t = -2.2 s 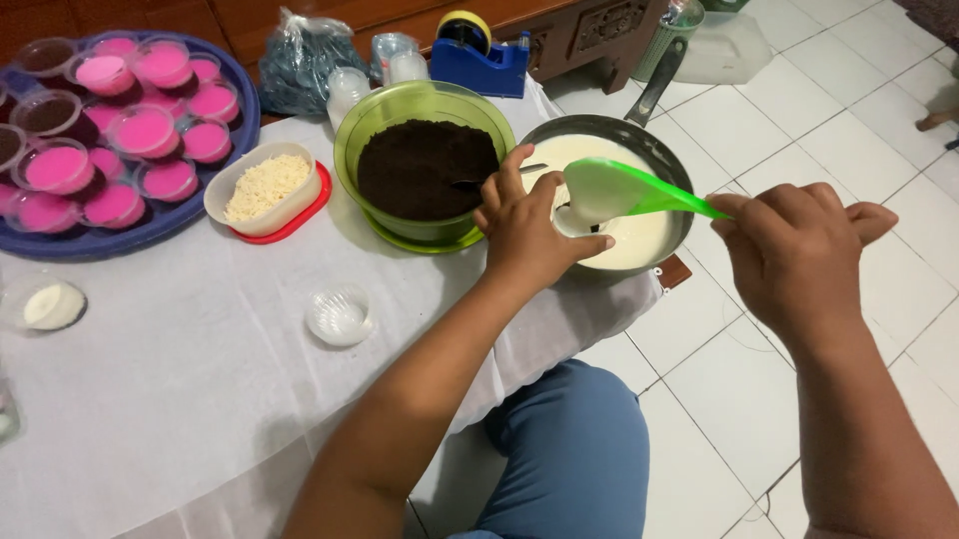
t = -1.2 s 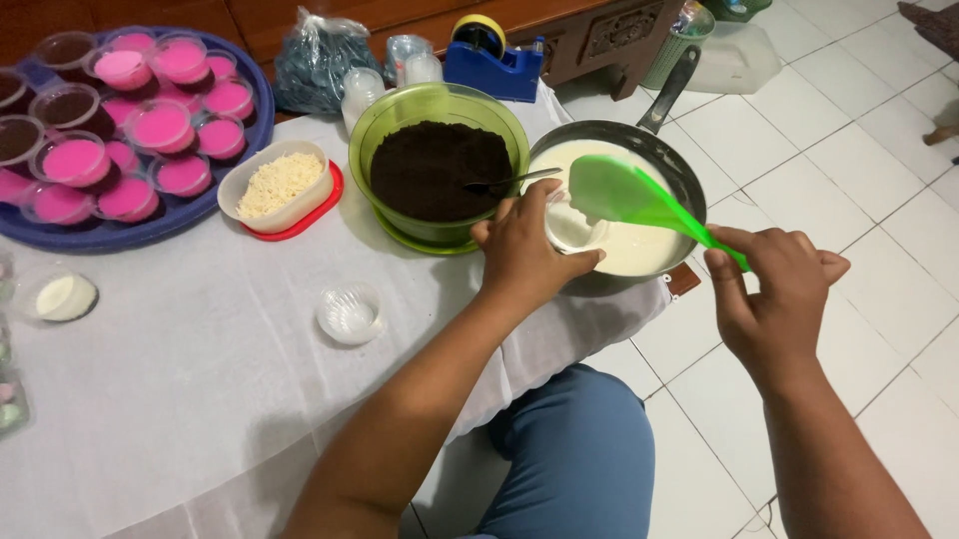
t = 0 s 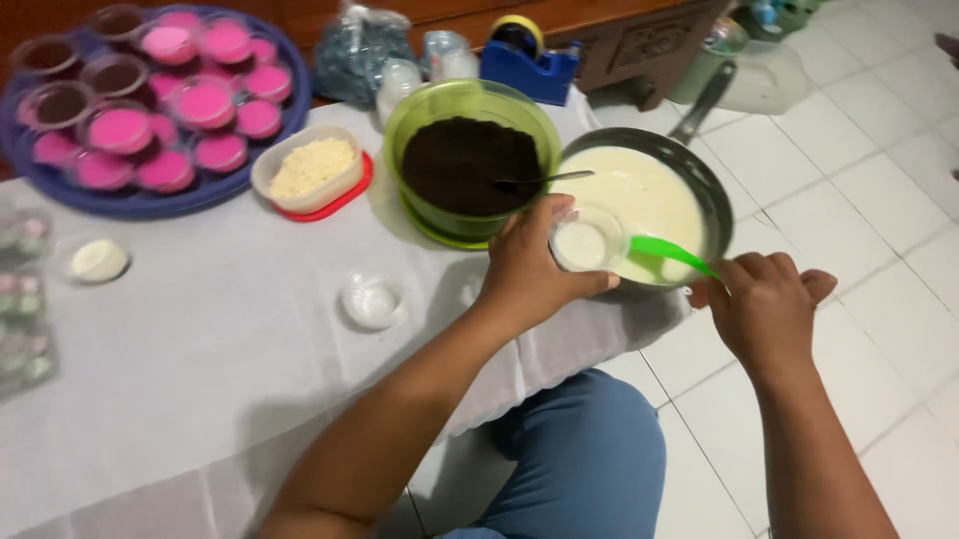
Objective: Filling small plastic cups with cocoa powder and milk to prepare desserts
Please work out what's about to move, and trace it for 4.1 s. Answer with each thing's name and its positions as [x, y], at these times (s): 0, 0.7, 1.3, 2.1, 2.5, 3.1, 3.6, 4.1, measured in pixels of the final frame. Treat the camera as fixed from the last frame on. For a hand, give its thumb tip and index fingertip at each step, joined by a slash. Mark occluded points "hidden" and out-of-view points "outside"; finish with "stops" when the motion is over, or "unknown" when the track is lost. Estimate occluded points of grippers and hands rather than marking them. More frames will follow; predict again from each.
green plastic ladle: [667, 252] [489, 346] stops
metal spoon: [547, 178] [547, 178] [547, 178] [547, 178] [533, 187] [505, 178] [511, 185] [521, 168]
small clear plastic cup: [586, 241] [188, 258] [171, 233] stops
small clear plastic cup: [372, 299] [372, 299] [372, 299] [372, 299] [383, 297] [373, 288] [369, 200] [388, 166]
left hand: [608, 283]/[569, 201] [216, 263]/[131, 249] [192, 246]/[118, 242] [314, 283]/[271, 239] [378, 332]/[376, 260] [380, 302]/[353, 232] [395, 221]/[342, 164] [424, 193]/[365, 135]
right hand: [704, 279]/[713, 281] [450, 343]/[440, 313] [450, 344]/[448, 317] [522, 223]/[517, 208] [548, 182]/[547, 182] [519, 177]/[521, 176] [527, 183]/[527, 183] [539, 174]/[543, 172]

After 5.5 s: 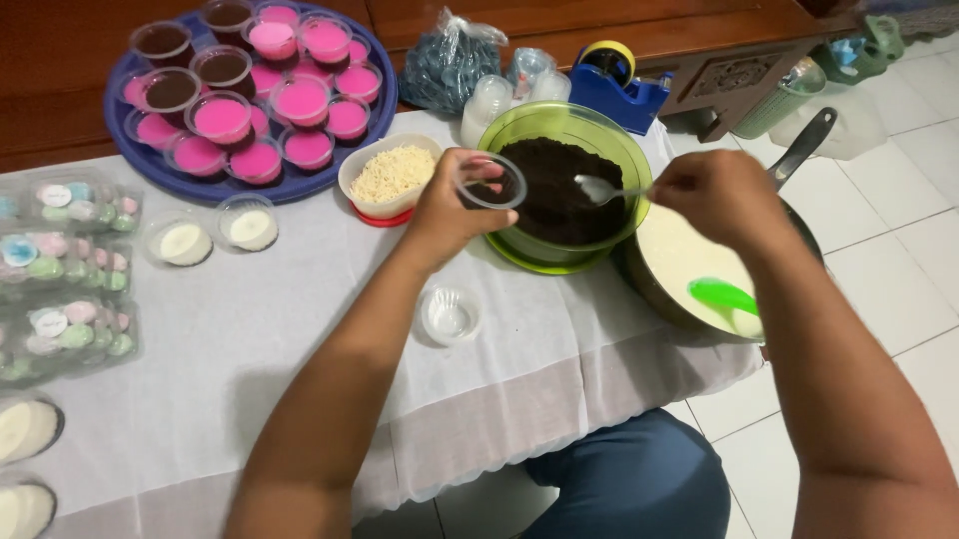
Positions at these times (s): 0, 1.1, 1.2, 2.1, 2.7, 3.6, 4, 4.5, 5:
green plastic ladle: [737, 298] [737, 298] [737, 298] [737, 298] [737, 298] [737, 298] [773, 298] [782, 257] [759, 272]
metal spoon: [625, 193] [557, 263] [556, 266] [528, 280] [523, 281] [636, 199] stops
small clear plastic cup: [490, 184] [510, 261] [507, 264] [476, 279] [475, 281] [475, 213] [576, 308] [583, 325] [603, 313]
left hand: [512, 217]/[481, 157] [547, 286]/[486, 217] [534, 295]/[464, 216] [508, 308]/[420, 242] [503, 285]/[439, 256] [467, 233]/[465, 153] [584, 347]/[580, 256] [593, 365]/[579, 286] [618, 355]/[601, 276]
right hand: [657, 199]/[661, 194] [595, 264]/[598, 258] [593, 269]/[598, 265] [565, 287]/[572, 287] [557, 290]/[566, 286] [661, 209]/[653, 197] [778, 340]/[773, 307] [761, 272]/[760, 261] [752, 272]/[739, 272]

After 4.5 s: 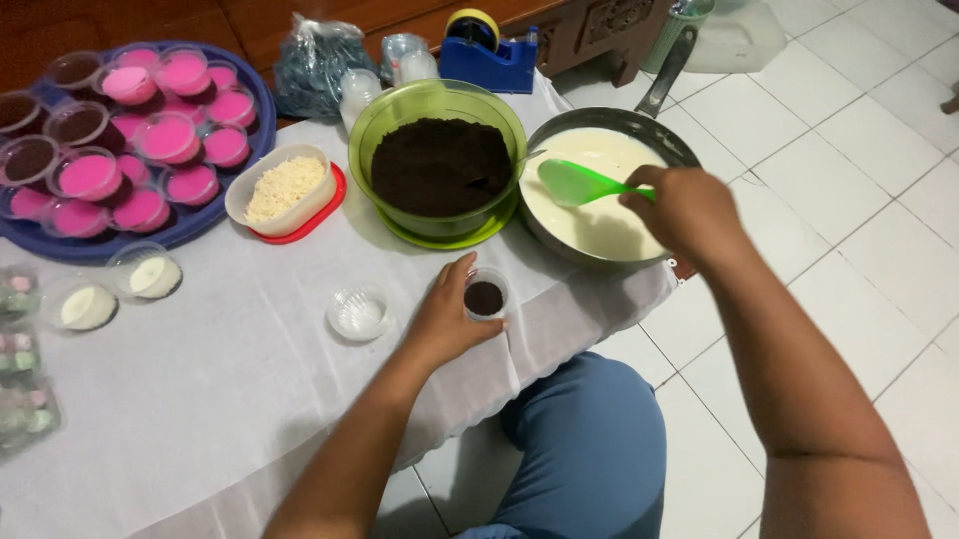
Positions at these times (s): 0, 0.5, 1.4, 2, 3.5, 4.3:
green plastic ladle: [599, 186] [590, 205] [706, 153] [655, 175] [677, 177] [703, 181]
small clear plastic cup: [482, 295] [490, 280] [590, 204] [594, 195] [600, 211] [598, 219]
left hand: [499, 331]/[473, 258] [514, 316]/[483, 244] [612, 232]/[574, 170] [619, 223]/[577, 162] [624, 235]/[584, 171] [616, 260]/[584, 179]
right hand: [629, 203]/[632, 193] [624, 205]/[619, 208] [790, 170]/[781, 169] [723, 201]/[729, 190] [735, 221]/[719, 224] [760, 222]/[753, 225]

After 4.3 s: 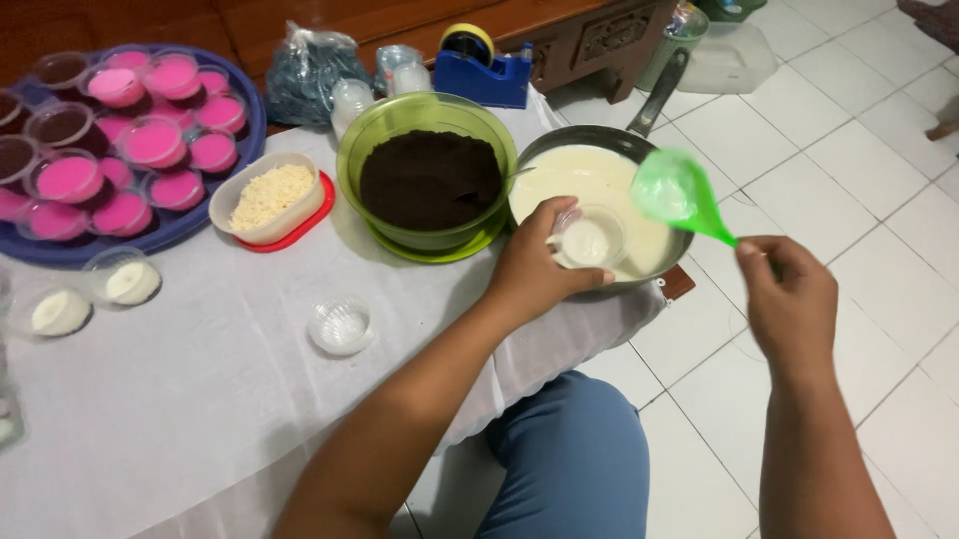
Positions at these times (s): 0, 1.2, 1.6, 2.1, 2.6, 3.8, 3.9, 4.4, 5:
green plastic ladle: [691, 205] [596, 262] stops
metal spoon: [506, 178] [506, 178] [506, 178] [506, 178] [508, 185] [490, 179] [499, 166] [480, 142] [446, 201]
small clear plastic cup: [587, 240] [85, 351] [70, 357] [81, 368] stops
small clear plastic cup: [342, 326] [342, 326] [342, 326] [342, 326] [361, 323] [336, 222] [354, 193] [442, 160] [409, 216]
left hand: [605, 282]/[574, 200] [89, 353]/outside [75, 358]/outside [281, 358]/[215, 332] [369, 359]/[330, 288] [358, 245]/[284, 179] [377, 219]/[307, 158] [456, 190]/[430, 131] [433, 249]/[389, 179]
right hand: [746, 247]/[740, 250] [443, 345]/[443, 320] [440, 359]/[440, 328] [464, 309]/[461, 284] [524, 179]/[523, 186] [510, 177]/[513, 174] [516, 164]/[521, 162] [498, 128]/[501, 119] [458, 186]/[463, 183]

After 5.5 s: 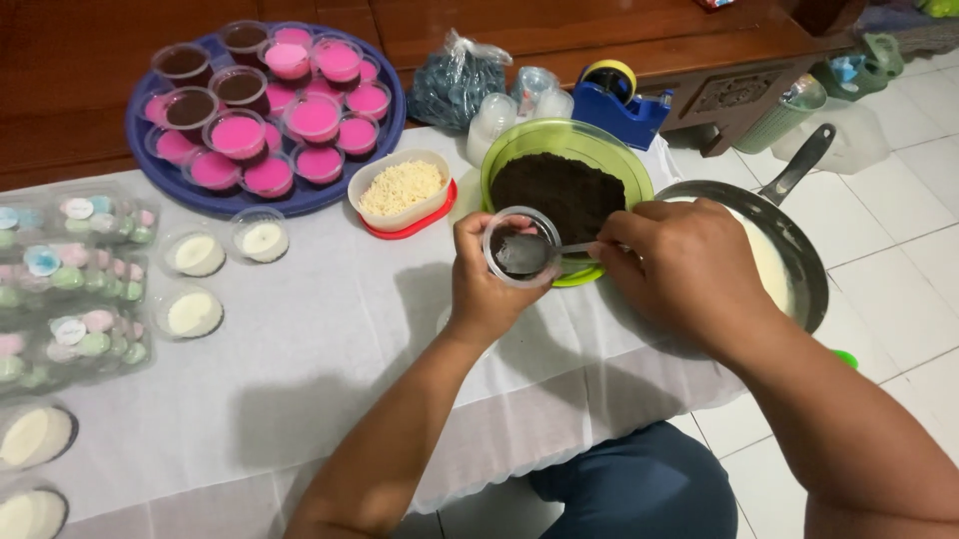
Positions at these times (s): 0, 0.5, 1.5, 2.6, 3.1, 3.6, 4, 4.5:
green plastic ladle: [842, 359] [842, 359] [842, 359] [765, 306] [714, 262] [714, 275] [774, 265] [853, 258]
metal spoon: [575, 249] [571, 250] [580, 227] [646, 211] stops
small clear plastic cup: [521, 247] [520, 251] [487, 234] [585, 320] [590, 325] [590, 324] [652, 305] [717, 269]
left hand: [557, 273]/[498, 223] [553, 272]/[493, 222] [521, 255]/[464, 210] [588, 350]/[589, 283] [601, 367]/[576, 290] [603, 363]/[584, 289] [667, 350]/[635, 271] [732, 296]/[701, 242]
right hand: [610, 247]/[621, 245] [607, 251]/[617, 246] [626, 235]/[631, 230] [810, 336]/[800, 342] [742, 278]/[739, 272] [749, 279]/[737, 279] [832, 290]/[811, 289] [952, 293]/[927, 291]

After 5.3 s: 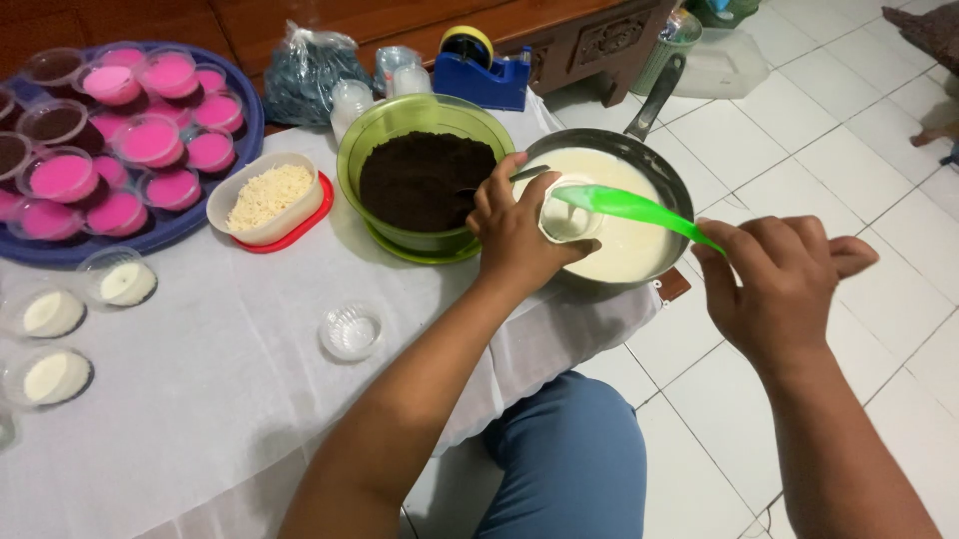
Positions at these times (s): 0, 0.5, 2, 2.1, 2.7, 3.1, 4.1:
green plastic ladle: [638, 210] [638, 210] [609, 249] [593, 254] [560, 271] stops
metal spoon: [520, 175] [520, 175] [520, 175] [520, 175] [520, 175] [520, 175] [491, 176]
small clear plastic cup: [569, 213] [568, 216] [484, 292] [403, 312] [69, 379] [85, 341] [82, 346]
left hand: [594, 248]/[557, 180] [602, 246]/[555, 199] [522, 324]/[486, 244] [455, 342]/[408, 261] [145, 360]/[52, 347] [153, 329]/[84, 335] [372, 362]/[351, 301]
right hand: [701, 226]/[708, 226] [690, 236]/[699, 234] [646, 288]/[656, 277] [628, 263]/[634, 244] [399, 342]/[396, 315] [414, 337]/[412, 312] [491, 180]/[488, 168]

